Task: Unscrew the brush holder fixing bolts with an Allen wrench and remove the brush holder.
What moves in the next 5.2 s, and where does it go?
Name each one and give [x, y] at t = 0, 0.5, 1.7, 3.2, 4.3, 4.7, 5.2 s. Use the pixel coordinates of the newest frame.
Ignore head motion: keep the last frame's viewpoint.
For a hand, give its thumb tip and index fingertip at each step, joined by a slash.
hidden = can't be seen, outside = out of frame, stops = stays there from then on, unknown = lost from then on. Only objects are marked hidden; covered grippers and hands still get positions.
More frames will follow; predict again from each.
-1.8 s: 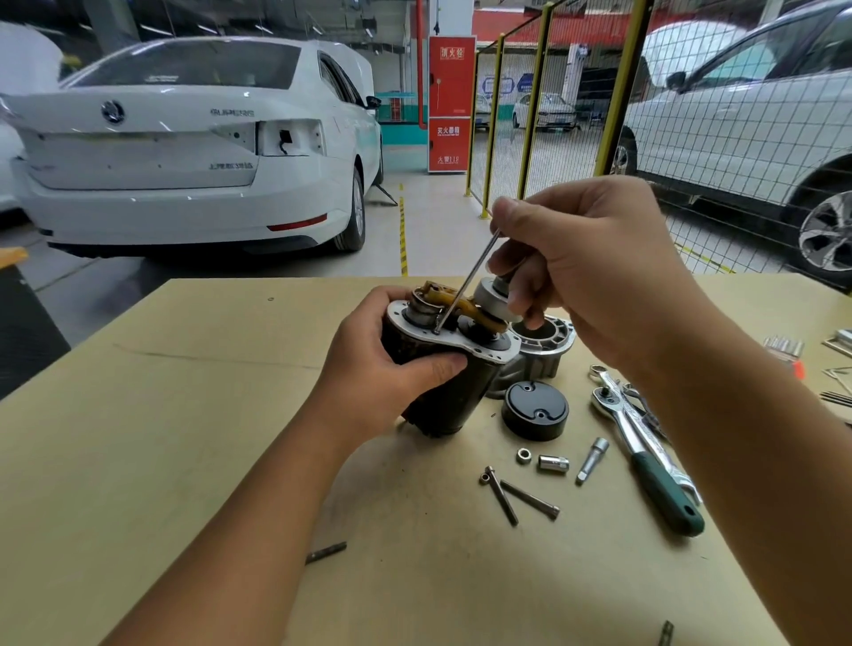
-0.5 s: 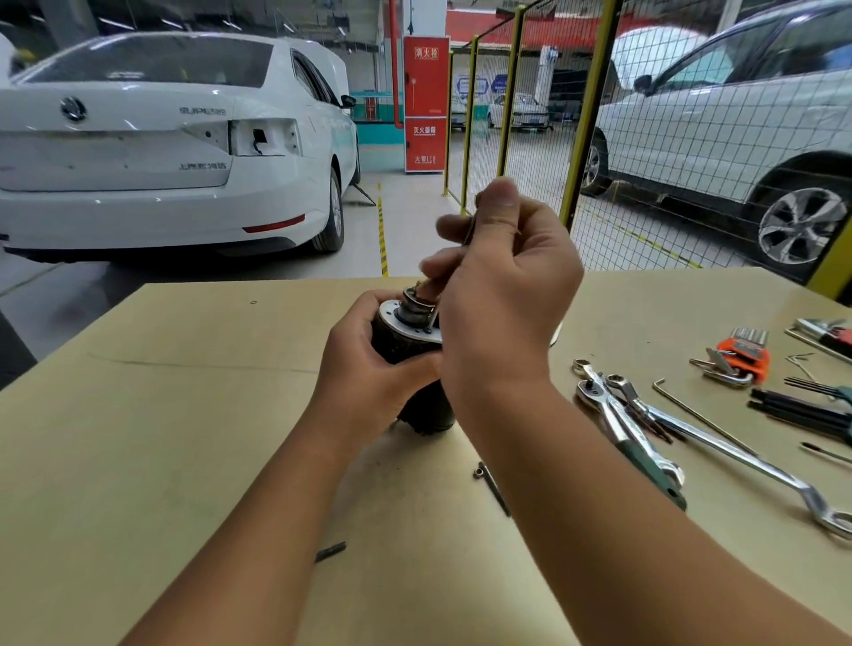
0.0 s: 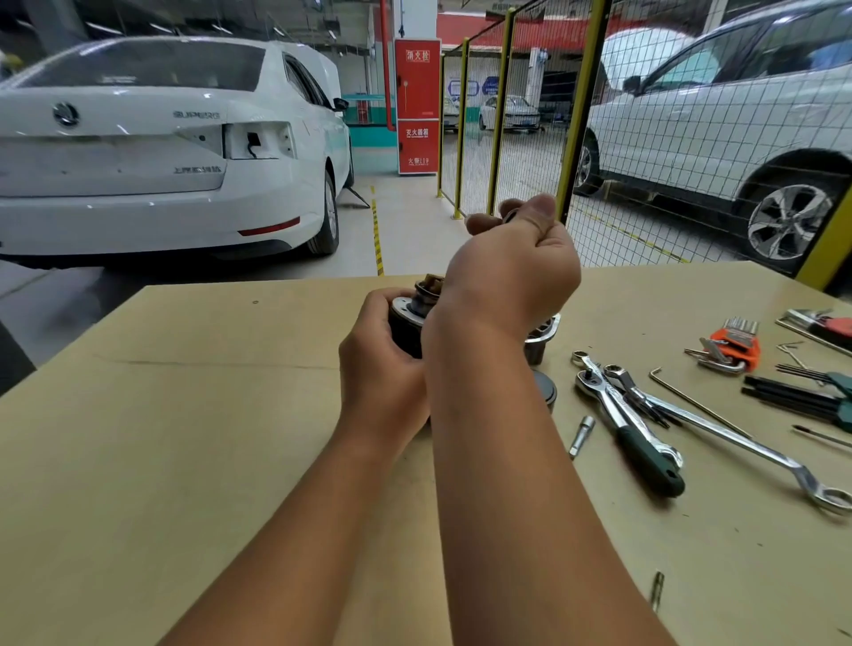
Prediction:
silver L-shaped Allen wrench: [488, 223] [502, 219] [459, 252] [455, 235] [472, 240] [456, 238] [460, 239]
black starter motor assembly: [413, 333] [421, 334] [459, 348] [473, 348] stops
left hand: [448, 331]/[432, 303] [458, 323]/[432, 299] [443, 349]/[440, 296] [448, 255]/[454, 247] [459, 271]/[467, 263] [461, 262]/[456, 254] [449, 268]/[462, 258]

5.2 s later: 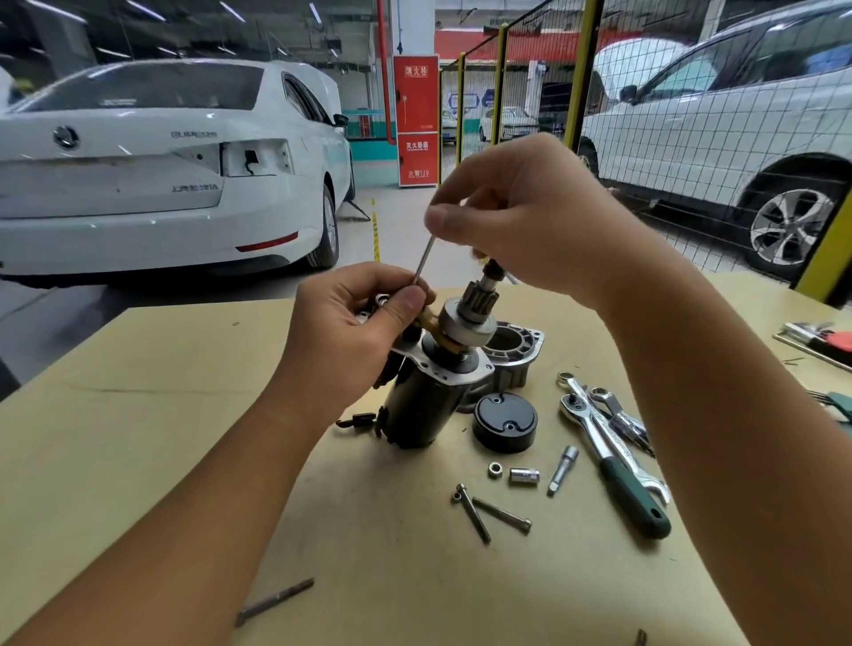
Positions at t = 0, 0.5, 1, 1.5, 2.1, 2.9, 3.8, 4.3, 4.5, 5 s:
right hand: [433, 218]/[437, 225] [421, 203]/[397, 176] [397, 226]/[406, 227] [439, 228]/[437, 236] [410, 187]/[453, 225] [416, 214]/[434, 238] [421, 200]/[425, 214] [423, 225]/[399, 207] [413, 214]/[420, 226] [432, 212]/[441, 220]

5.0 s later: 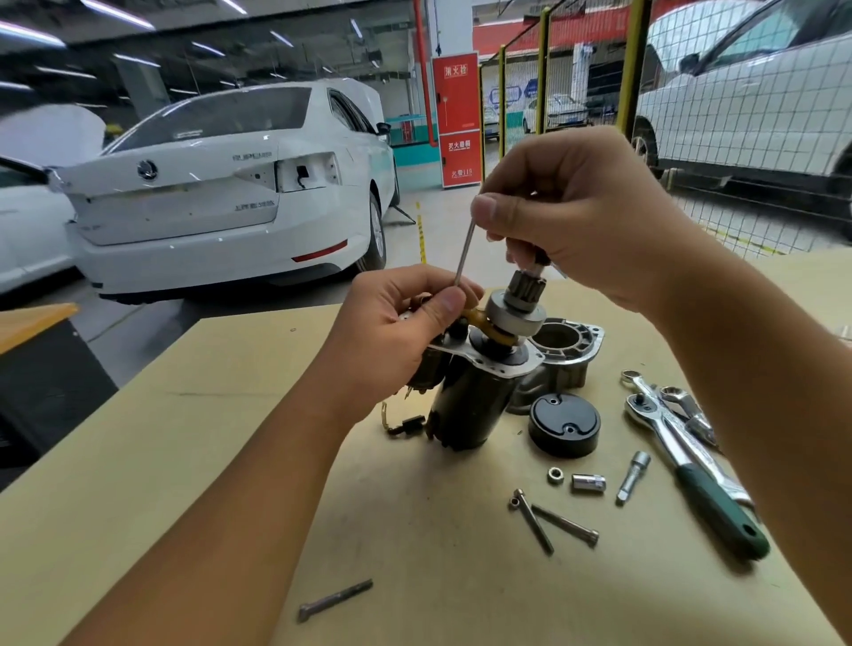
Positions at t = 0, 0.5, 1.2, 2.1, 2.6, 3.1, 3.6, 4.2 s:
silver L-shaped Allen wrench: [462, 261] [470, 269] [467, 265] [476, 265] [481, 267] [478, 265] [467, 266] [471, 267]
left hand: [460, 293]/[479, 293] [473, 298]/[473, 290] [477, 299]/[467, 289] [463, 293]/[477, 288] [471, 305]/[471, 292] [464, 293]/[482, 293] [464, 306]/[468, 295] [467, 301]/[477, 285]
right hand: [477, 207]/[486, 214] [467, 220]/[471, 209] [451, 210]/[479, 220] [504, 231]/[477, 205] [465, 213]/[484, 218] [465, 195]/[479, 222] [452, 208]/[479, 222] [459, 211]/[475, 228]

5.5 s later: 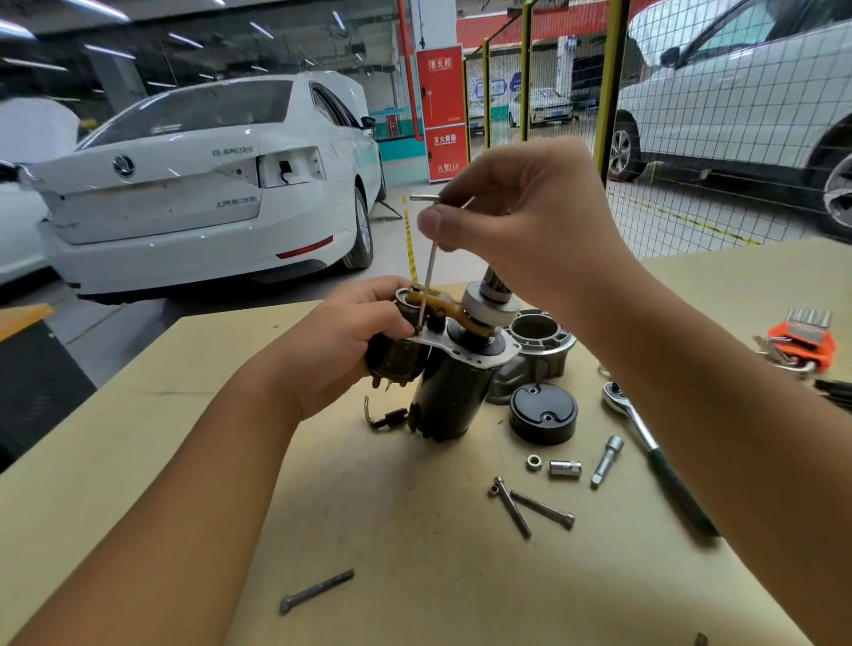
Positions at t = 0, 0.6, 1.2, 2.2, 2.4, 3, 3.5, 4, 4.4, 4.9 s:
silver L-shaped Allen wrench: [430, 265] [434, 266] [443, 266] [450, 283] [451, 281] [445, 287] [449, 250] [445, 267] [433, 260] [431, 258]
left hand: [409, 336]/[440, 312] [410, 332]/[439, 300] [436, 293]/[446, 283] [444, 338]/[451, 299] [444, 338]/[452, 303] [450, 350]/[453, 303] [435, 290]/[445, 286] [448, 305]/[439, 300] [434, 282]/[439, 274] [448, 293]/[435, 282]
right hand: [425, 223]/[438, 210] [443, 221]/[435, 214] [430, 224]/[451, 230] [448, 251]/[468, 250] [449, 257]/[461, 255] [443, 264]/[453, 265] [428, 268]/[385, 213] [429, 222]/[458, 224] [421, 222]/[452, 227] [422, 213]/[435, 217]

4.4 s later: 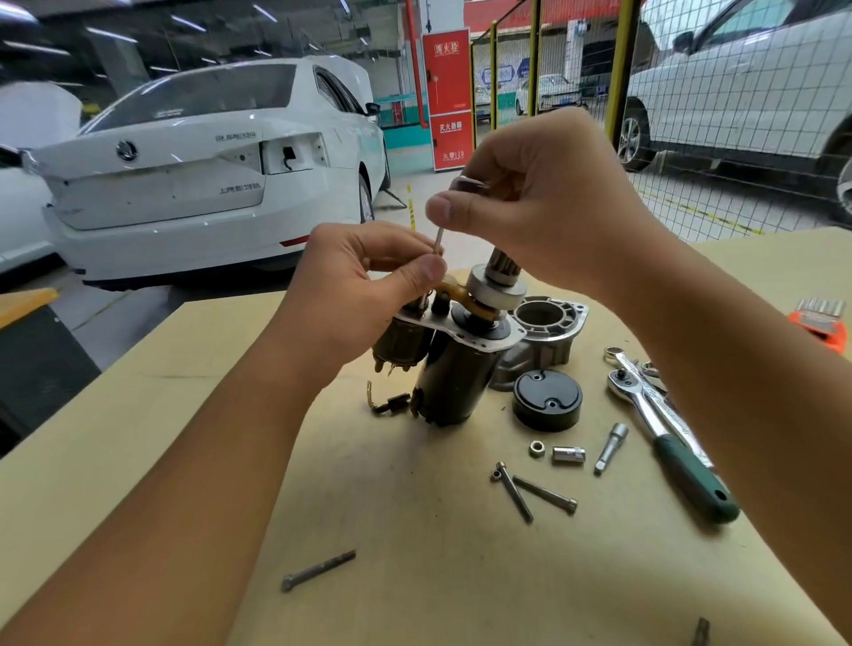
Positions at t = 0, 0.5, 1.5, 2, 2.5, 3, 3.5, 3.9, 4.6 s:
silver L-shaped Allen wrench: [438, 241] [436, 239] [446, 258] [453, 263] [462, 246] [472, 248] [467, 243] [472, 242] [450, 261]
left hand: [438, 264]/[444, 256] [453, 274]/[439, 263] [416, 284]/[436, 269] [437, 303]/[458, 259] [425, 308]/[437, 286] [428, 294]/[447, 306] [432, 293]/[430, 283] [417, 404]/[407, 409] [359, 333]/[339, 319]
right hand: [426, 200]/[458, 207] [427, 192]/[440, 197] [445, 208]/[453, 214] [448, 235]/[468, 230] [472, 211]/[478, 209] [480, 198]/[492, 198] [479, 183]/[486, 182] [477, 188]/[485, 188] [451, 217]/[461, 221]

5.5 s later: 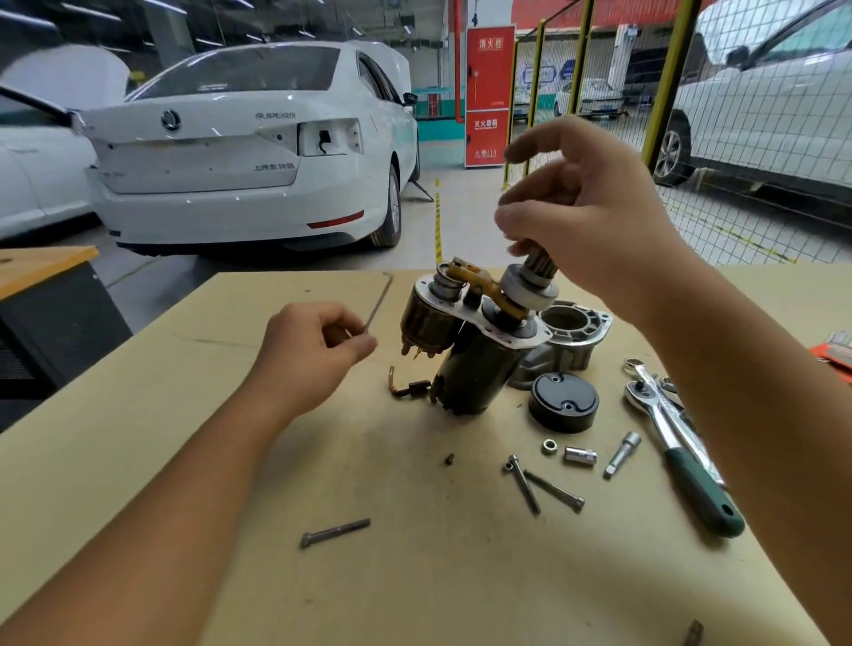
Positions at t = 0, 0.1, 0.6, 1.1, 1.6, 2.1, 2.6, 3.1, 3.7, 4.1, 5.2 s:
silver L-shaped Allen wrench: [377, 306] [374, 281] [430, 203] [453, 213] [476, 215] [481, 228] [499, 231] [507, 291] [509, 360] stops
black starter motor assembly: [482, 342] [484, 343] [482, 340] [476, 344] [479, 343] [480, 345] [491, 352] [485, 353] [464, 371] stops
left hand: [371, 341]/[367, 341] [379, 316]/[378, 316] [432, 234]/[439, 217] [445, 235]/[458, 233] [464, 234]/[476, 232] [491, 284]/[483, 275] [474, 341]/[487, 297] [489, 379]/[482, 331] [471, 398]/[467, 349] [470, 400]/[479, 342] [463, 403]/[483, 353]
right hand: [500, 217]/[508, 166] [507, 201]/[524, 153] [563, 169]/[543, 209] [534, 183]/[538, 207] [528, 141]/[512, 162] [496, 188]/[500, 204] [510, 188]/[516, 212] [519, 267]/[528, 277] [532, 357]/[551, 388] [523, 364]/[531, 395] [530, 365]/[524, 390]

